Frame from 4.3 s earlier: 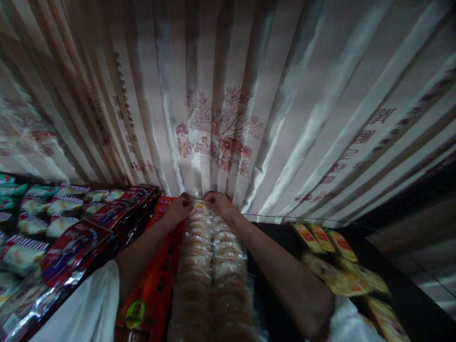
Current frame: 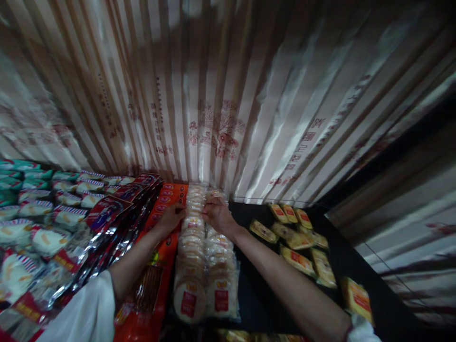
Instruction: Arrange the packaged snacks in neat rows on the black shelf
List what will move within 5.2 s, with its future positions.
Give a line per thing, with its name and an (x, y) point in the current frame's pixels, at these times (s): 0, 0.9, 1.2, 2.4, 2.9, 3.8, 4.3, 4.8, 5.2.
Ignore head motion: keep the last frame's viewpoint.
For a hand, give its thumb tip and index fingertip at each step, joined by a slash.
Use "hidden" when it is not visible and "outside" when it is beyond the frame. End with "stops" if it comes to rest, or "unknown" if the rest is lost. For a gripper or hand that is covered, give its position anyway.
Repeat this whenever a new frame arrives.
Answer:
left hand: (188, 210)/(187, 211) (184, 220)/(181, 223) (185, 232)/(182, 233) (178, 230)/(178, 231) (179, 244)/(175, 248) (179, 256)/(176, 257) (177, 258)/(172, 259) (191, 306)/(185, 283) (190, 303)/(184, 279)
right hand: (201, 216)/(204, 216) (199, 221)/(202, 222) (200, 221)/(201, 220) (198, 233)/(202, 231) (202, 233)/(202, 234) (197, 242)/(200, 239) (198, 250)/(201, 249) (198, 248)/(200, 248) (204, 242)/(205, 238)

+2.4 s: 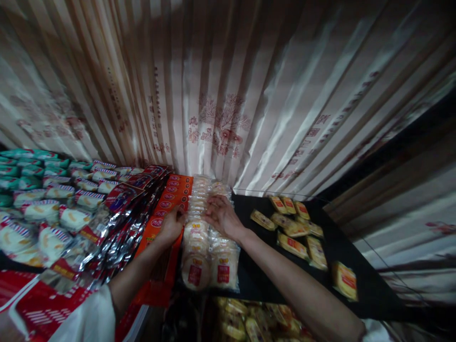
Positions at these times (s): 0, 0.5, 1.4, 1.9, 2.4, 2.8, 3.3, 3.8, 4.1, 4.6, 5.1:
left hand: (185, 215)/(185, 216) (186, 227)/(183, 230) (186, 237)/(183, 237) (185, 237)/(180, 238) (197, 276)/(193, 257) (196, 274)/(191, 254) (206, 226)/(209, 218) (213, 178)/(217, 178) (215, 180)/(218, 180) stops
right hand: (203, 218)/(207, 217) (206, 219)/(207, 219) (202, 226)/(205, 224) (203, 233)/(206, 232) (203, 231)/(205, 231) (209, 225)/(209, 222) (237, 186)/(232, 186) (227, 184)/(225, 185) (227, 182)/(225, 183) (227, 187)/(227, 187) (231, 183)/(232, 187)

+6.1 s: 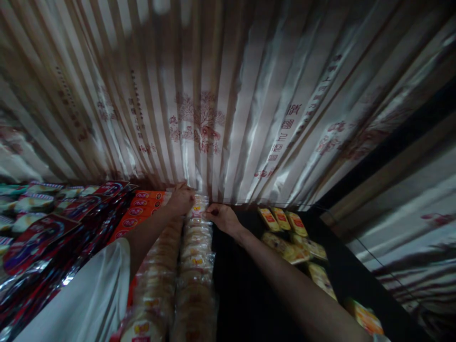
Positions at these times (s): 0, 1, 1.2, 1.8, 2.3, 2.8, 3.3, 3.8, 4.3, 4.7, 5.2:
left hand: (191, 200)/(194, 201) (193, 206)/(193, 203) (191, 213)/(192, 213) (193, 214)/(192, 212) (192, 221)/(191, 217) (191, 230)/(190, 217) (192, 232)/(189, 218) (189, 237)/(189, 220) (192, 247)/(190, 220) stops
right hand: (204, 213)/(206, 215) (204, 214)/(205, 217) (206, 214)/(209, 217) (206, 223)/(207, 226) (204, 234)/(207, 239) (206, 226)/(208, 232) (206, 242)/(208, 247) (203, 259)/(207, 266) (205, 245)/(206, 253) (206, 272)/(210, 280) (203, 272)/(206, 277)

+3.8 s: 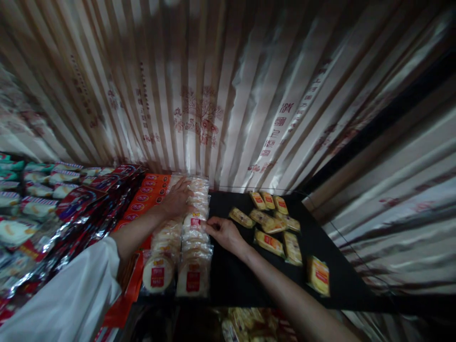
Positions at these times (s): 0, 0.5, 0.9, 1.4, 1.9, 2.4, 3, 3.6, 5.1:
left hand: (193, 210)/(193, 197) (196, 216)/(194, 197) (195, 217)/(195, 199) (195, 217)/(195, 199) (196, 224)/(197, 201) (194, 223)/(197, 204) (197, 233)/(198, 207) (194, 234)/(197, 210) (198, 272)/(185, 253)
right hand: (204, 224)/(207, 230) (206, 214)/(206, 221) (206, 232)/(208, 239) (204, 232)/(206, 237) (208, 223)/(208, 226) (208, 241)/(209, 246) (208, 232)/(209, 235) (205, 247)/(210, 258) unknown

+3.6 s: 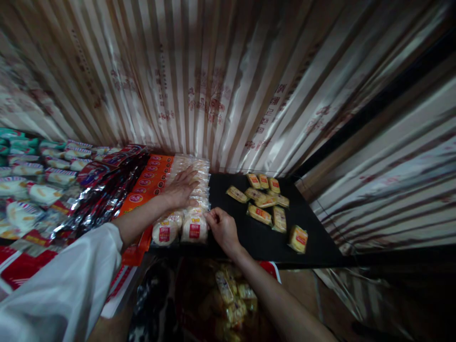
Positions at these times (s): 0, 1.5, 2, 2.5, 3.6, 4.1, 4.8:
row of clear-wrapped round rice crackers: (197, 198) (196, 194) (194, 195) (197, 195) (198, 192) (191, 190) (189, 193)
left hand: (196, 204)/(198, 185) (199, 232)/(189, 215) (191, 224)/(170, 212) (194, 223)/(175, 210) (197, 228)/(187, 210) unknown

